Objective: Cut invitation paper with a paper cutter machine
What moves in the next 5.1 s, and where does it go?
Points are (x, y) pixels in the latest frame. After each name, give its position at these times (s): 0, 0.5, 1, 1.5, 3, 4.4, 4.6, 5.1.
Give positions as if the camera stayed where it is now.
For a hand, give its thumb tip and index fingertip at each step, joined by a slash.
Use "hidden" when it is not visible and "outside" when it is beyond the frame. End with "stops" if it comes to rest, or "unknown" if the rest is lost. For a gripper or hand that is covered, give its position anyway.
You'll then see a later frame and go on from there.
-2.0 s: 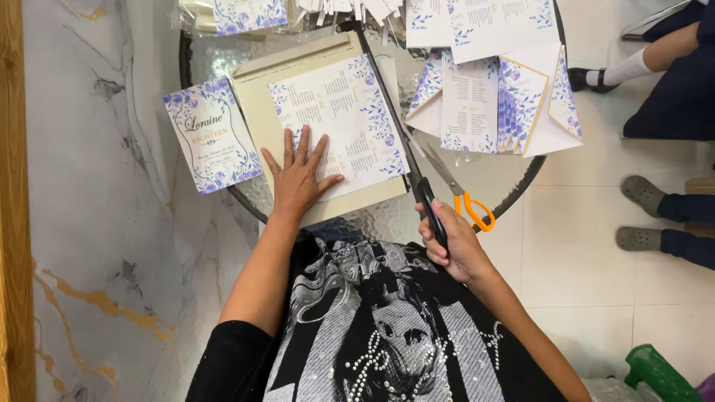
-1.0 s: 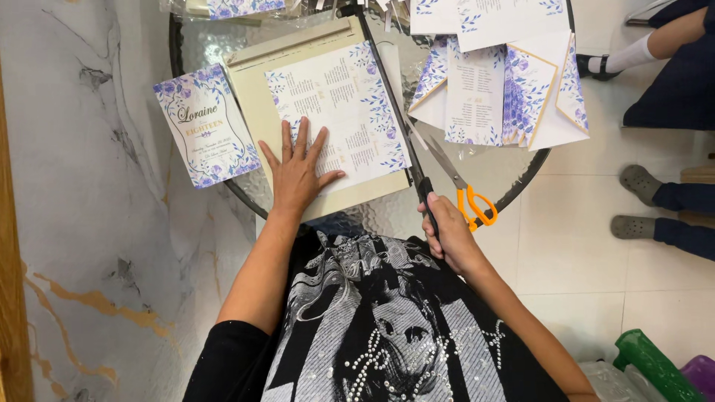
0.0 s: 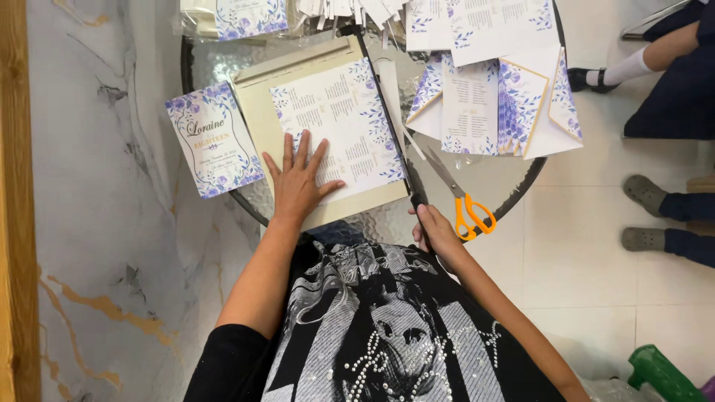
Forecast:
black paper cutter blade arm: (402, 156) (419, 156) (416, 154) (409, 147) (402, 141) stops
floral invitation paper with printed lists: (337, 131) (347, 148) (355, 148) (376, 122) (374, 115) (373, 114) (372, 114) (357, 122)
left hand: (344, 183)/(326, 142) (359, 200)/(348, 180) (342, 199)/(326, 158) (364, 174)/(350, 132) (372, 165)/(355, 125) stops
right hand: (422, 205)/(411, 213) (456, 185)/(422, 199) (447, 188)/(421, 200) (436, 194)/(419, 201) (431, 204)/(415, 210) (428, 205)/(413, 212) (425, 207)/(411, 214) (421, 208)/(410, 215)

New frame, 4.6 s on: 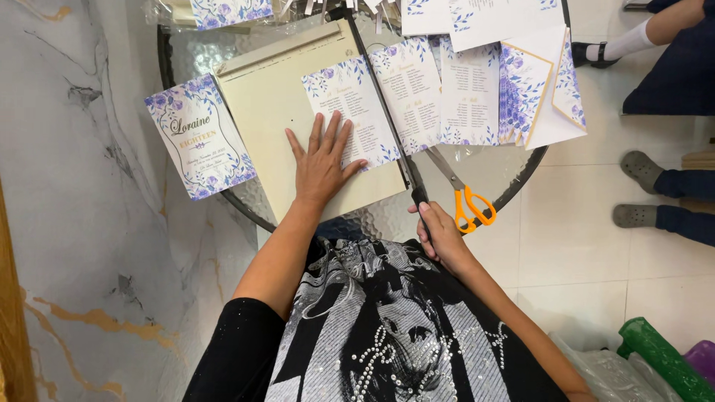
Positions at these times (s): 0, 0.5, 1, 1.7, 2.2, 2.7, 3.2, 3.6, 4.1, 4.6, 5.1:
floral invitation paper with printed lists: (366, 107) (351, 116) (338, 122) (290, 138) (283, 137) (290, 135) (261, 135) stops
floral invitation card with printed lists: hidden (409, 99) (409, 99) (408, 103) (343, 149) (369, 183) (394, 187) (345, 160) (347, 158) (356, 143) (357, 138)
left hand: (366, 161)/(351, 121) (366, 162)/(351, 122) (356, 168)/(339, 128) (300, 180)/(290, 155) (296, 178)/(290, 156) (299, 169)/(302, 142) (304, 171)/(284, 144) (322, 159)/(293, 124) (330, 165)/(325, 143) (363, 169)/(353, 139) (365, 163)/(357, 131)
right hand: (424, 204)/(410, 210) (420, 203)/(408, 210) (418, 194)/(418, 202) (418, 139)/(418, 148) (389, 170)/(395, 183) (424, 170)/(426, 175) (419, 157)/(416, 157) (422, 156)/(426, 138) (409, 214)/(417, 211) (423, 210)/(418, 223) (430, 203)/(420, 217)

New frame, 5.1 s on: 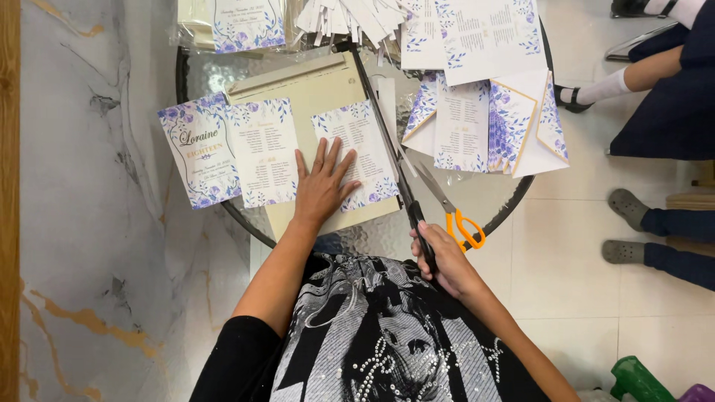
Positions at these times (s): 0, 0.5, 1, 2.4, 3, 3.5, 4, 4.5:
right hand: (421, 221)/(411, 234) (419, 219)/(408, 234) (416, 220)/(408, 236) (415, 221)/(406, 237) (415, 217)/(405, 238) (412, 217)/(404, 238) (410, 218)/(403, 238) (405, 218)/(401, 239)

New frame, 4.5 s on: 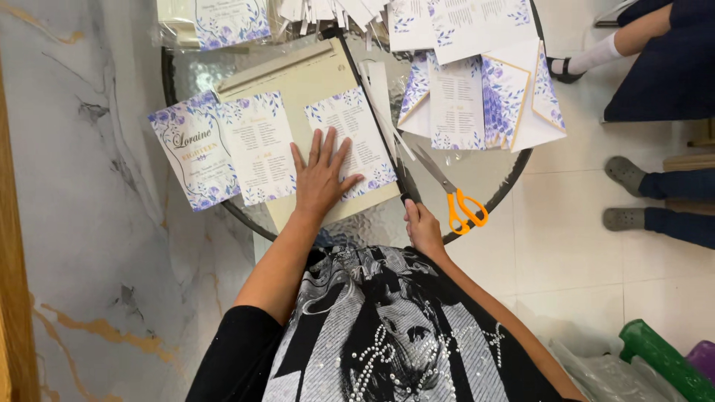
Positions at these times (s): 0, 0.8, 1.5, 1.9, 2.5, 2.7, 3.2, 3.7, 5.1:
floral invitation paper with printed lists: (260, 146) (260, 146) (260, 146) (260, 146) (263, 149) (266, 152) (300, 152) (277, 141) (302, 139)
floral invitation card with printed lists: (351, 144) (350, 156) (361, 192) (369, 190) (417, 144) (469, 108) (349, 171) (318, 176) (332, 176)
floral invitation card with printed lists: (456, 103) (456, 103) (456, 103) (456, 103) (456, 103) (456, 103) (456, 103) (457, 102) (365, 158)
left hand: (364, 176)/(350, 140) (368, 212)/(386, 191) (361, 187)/(365, 200) (327, 175)/(334, 174) (270, 191)/(242, 165) (259, 191)/(227, 166) (310, 186)/(314, 176) (303, 201)/(280, 171) (306, 177)/(315, 169)
right hand: (409, 201)/(406, 222) (409, 199)/(407, 220) (438, 165)/(439, 157) (402, 189)/(400, 180) (438, 162)/(438, 154) (485, 134)/(485, 132) (373, 175)/(379, 171) (447, 160)/(446, 126) (379, 199)/(366, 178)

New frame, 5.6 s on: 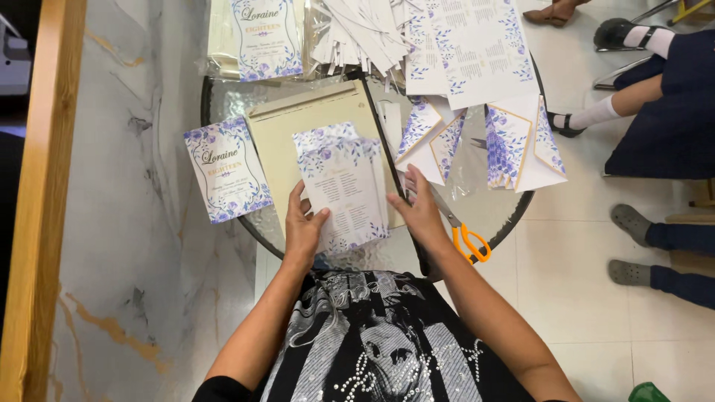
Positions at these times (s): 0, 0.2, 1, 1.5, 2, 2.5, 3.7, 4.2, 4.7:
floral invitation paper with printed lists: (341, 192) (364, 180) (357, 200) (362, 193) (441, 169) (447, 160) stops
floral invitation card with printed lists: (346, 192) (364, 182) (357, 200) (362, 193) (441, 169) (447, 160) stops
floral invitation card with printed lists: (338, 188) (364, 191) (357, 199) (363, 193) (441, 169) (447, 160) stops
large two-panel floral invitation sheet: (485, 44) (485, 44) (485, 44) (485, 44) (485, 44) (485, 44) (492, 28) (492, 21) (521, 6)
left hand: (327, 212)/(303, 180) (337, 207)/(317, 168) (334, 207)/(335, 197) (345, 214)/(342, 213) (340, 219)/(333, 191) stops
right hand: (386, 195)/(411, 167) (386, 189)/(401, 161) (378, 205)/(373, 195) (375, 209)/(380, 196) (456, 177)/(462, 155) (472, 160)/(476, 137) (464, 120)/(470, 84) (462, 111)/(461, 80) (521, 40)/(524, 13)

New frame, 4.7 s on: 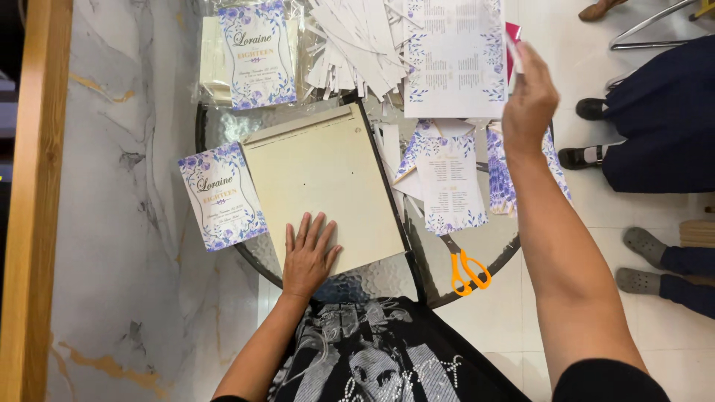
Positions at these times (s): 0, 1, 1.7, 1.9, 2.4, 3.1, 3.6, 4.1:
black paper cutter blade arm: (392, 199) (395, 205) (395, 207) (402, 213) stops
large two-panel floral invitation sheet: (513, 58) (314, 213) (315, 209) (314, 212) (325, 205) (329, 194) stops
left hand: (340, 247)/(333, 221) (331, 236)/(324, 208) (334, 228)/(327, 201) (334, 231)/(327, 203) (347, 226)/(340, 197) (349, 217)/(343, 189) stops
right hand: (520, 69)/(522, 43) (412, 265)/(421, 261) (415, 271)/(416, 274) (423, 270)/(420, 280) (431, 267)/(422, 275) (434, 267)/(422, 274) (428, 269)/(418, 277) (429, 261)/(417, 278)

